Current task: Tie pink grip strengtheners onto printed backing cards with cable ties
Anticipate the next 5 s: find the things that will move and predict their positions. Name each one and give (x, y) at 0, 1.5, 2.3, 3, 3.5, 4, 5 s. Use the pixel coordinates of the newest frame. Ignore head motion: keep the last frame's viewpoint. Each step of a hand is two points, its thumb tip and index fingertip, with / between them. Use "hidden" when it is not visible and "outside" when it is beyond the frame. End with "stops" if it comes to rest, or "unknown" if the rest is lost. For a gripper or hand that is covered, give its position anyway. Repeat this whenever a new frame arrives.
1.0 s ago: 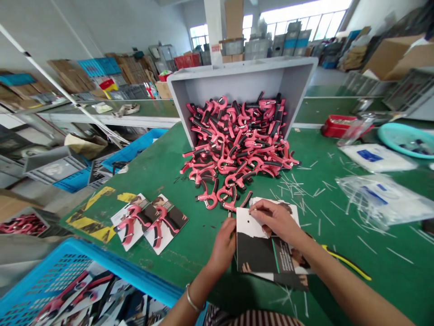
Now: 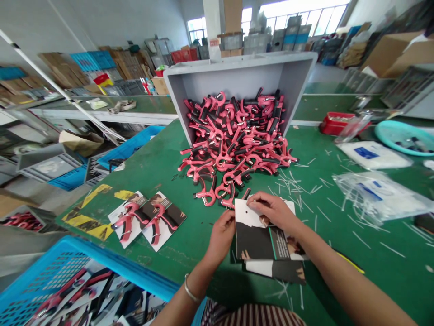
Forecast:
printed backing card: (263, 232) (266, 248) (269, 235) stops
pink and black grip strengthener: (233, 200) (232, 204) (270, 225) (272, 229) (272, 230) (272, 230) (262, 227)
white cable tie: hidden (256, 266) hidden hidden hidden hidden (255, 250)
left hand: (240, 220)/(245, 216) (247, 248)/(241, 246) (252, 222)/(258, 216) (270, 223)/(273, 222) (267, 221)/(273, 221) (267, 227)/(274, 228) (265, 265)/(252, 237)
right hand: (251, 205)/(249, 207) (233, 191)/(232, 190) (288, 230)/(283, 246) (276, 220)/(275, 225) (271, 230)/(267, 233) (269, 228)/(266, 233) (273, 235)/(269, 236)

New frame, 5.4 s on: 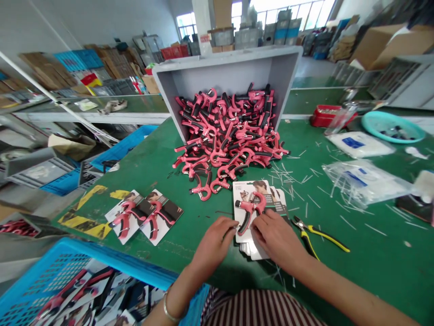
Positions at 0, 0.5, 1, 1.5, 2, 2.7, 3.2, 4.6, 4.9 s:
printed backing card: (254, 215) (253, 210) (254, 210) (254, 210) (254, 211) (256, 219) (253, 224) (230, 178) (230, 179)
pink and black grip strengthener: (253, 208) (254, 207) (256, 208) (256, 208) (256, 209) (253, 217) (255, 219) (229, 178) (229, 180)
yellow and black cutting pliers: (311, 234) (311, 234) (311, 234) (311, 234) (311, 234) (306, 233) (306, 222) (258, 217) (254, 216)
white cable tie: (240, 226) (250, 222) (253, 225) (251, 227) (251, 226) hidden hidden hidden hidden
left hand: (237, 230)/(243, 227) (247, 225)/(250, 224) (250, 226)/(253, 224) (249, 226)/(251, 230) (255, 235)/(252, 226) (253, 220)/(257, 210) (246, 217)/(242, 220) (227, 188)/(224, 181) (226, 190)/(223, 185)
right hand: (254, 229)/(253, 232) (253, 221)/(252, 224) (257, 226)/(258, 229) (254, 227)/(256, 228) (256, 228)/(256, 230) (310, 244)/(310, 228) (299, 229)/(288, 214) (256, 223)/(255, 204) (254, 223)/(253, 206)

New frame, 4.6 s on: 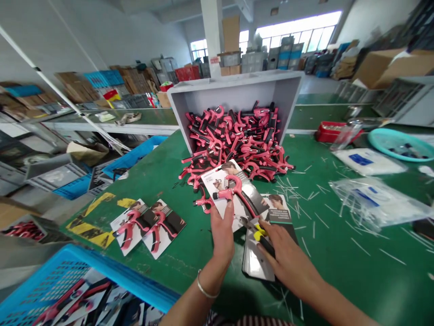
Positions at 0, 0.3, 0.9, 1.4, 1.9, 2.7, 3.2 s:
printed backing card: (234, 194) (233, 195) (188, 208) (153, 217) stops
pink and black grip strengthener: (233, 193) (232, 195) (187, 205) (151, 213) stops
yellow and black cutting pliers: (261, 236) (258, 235) (307, 256) (313, 250) stops
printed backing card: (270, 232) (270, 232) (270, 232) (270, 232) (274, 239) (242, 240) (251, 239)
white cable tie: hidden hidden hidden hidden (322, 247) (265, 213) (261, 214)
right hand: (259, 243)/(258, 222) (257, 242)/(257, 224) (302, 270)/(297, 256) (348, 199)/(346, 201) (301, 215)/(292, 212) (255, 217)/(254, 219) (252, 216)/(248, 220)

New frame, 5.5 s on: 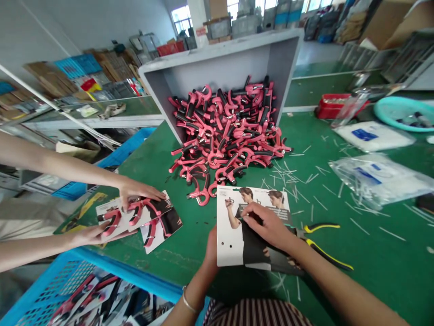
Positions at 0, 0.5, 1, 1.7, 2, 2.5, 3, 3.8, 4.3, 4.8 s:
printed backing card: (243, 226) (243, 226) (241, 222) (246, 221) (250, 221) (239, 209) (267, 231) (268, 230) (271, 237) (267, 240)
white cable tie: (261, 212) (267, 208) (269, 209) (299, 196) (300, 196) (317, 195) (316, 189) (260, 204) (262, 200) hidden
left hand: (232, 228)/(230, 230) (232, 229)/(230, 230) (231, 225)/(229, 219) (239, 227)/(238, 215) (240, 229)/(242, 219) (215, 218)/(215, 212) (232, 214)/(237, 212) (240, 208)/(245, 203) (239, 223)/(240, 227) (234, 223)/(242, 220)
right hand: (246, 217)/(243, 218) (248, 218)/(240, 221) (242, 223)/(239, 222) (296, 200)/(297, 203) (292, 202)/(295, 212) (314, 197)/(309, 200) (307, 188)/(305, 188) (252, 207)/(250, 209) (252, 205)/(254, 209) (245, 209)/(246, 212)

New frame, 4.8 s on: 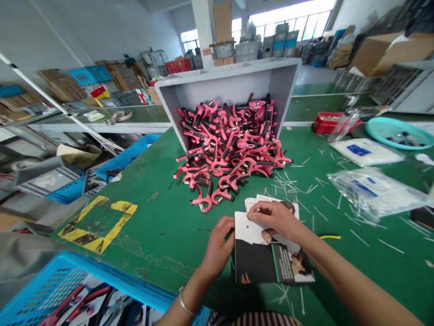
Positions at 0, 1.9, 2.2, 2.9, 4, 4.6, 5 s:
printed backing card: (271, 247) (264, 214) (270, 226) (276, 238) (274, 242) stops
left hand: (239, 230)/(247, 227) (255, 252)/(250, 238) (247, 262)/(248, 249) (259, 232)/(264, 225) (273, 223)/(275, 224) (273, 225)/(275, 228) (273, 225)/(275, 228)

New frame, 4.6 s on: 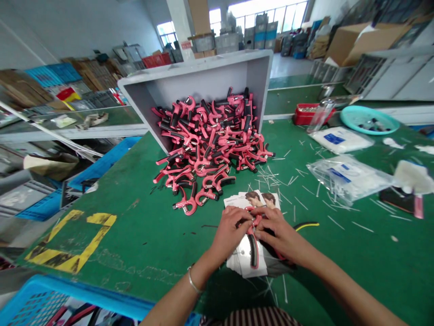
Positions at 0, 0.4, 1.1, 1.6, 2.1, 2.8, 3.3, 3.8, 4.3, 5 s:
yellow and black cutting pliers: (302, 230) (302, 230) (302, 230) (302, 230) (302, 230) (302, 230) (302, 230) (302, 230) (302, 230) (296, 239)
printed backing card: (255, 238) (255, 238) (255, 238) (246, 228) (247, 232) (244, 231) (244, 231) (244, 231) (244, 231) (228, 230)
pink and black grip strengthener: (254, 229) (254, 229) (253, 230) (246, 226) (247, 224) (248, 224) (249, 224) (248, 225) (251, 225) (230, 227)
left hand: (253, 221)/(255, 224) (253, 221)/(255, 224) (249, 218)/(251, 222) (263, 260)/(264, 253) (239, 255)/(239, 254) (243, 249)/(245, 251) (244, 249)/(246, 253) (244, 250)/(244, 253) (244, 248)/(247, 253) (209, 232)/(207, 223)
right hand: (255, 232)/(253, 235) (254, 231)/(251, 233) (254, 225)/(251, 226) (253, 220)/(252, 222) (253, 251)/(254, 255) (250, 245)/(253, 247) (251, 249)/(253, 253) (248, 249)/(250, 252) (254, 250)/(255, 253) (306, 258)/(300, 226)

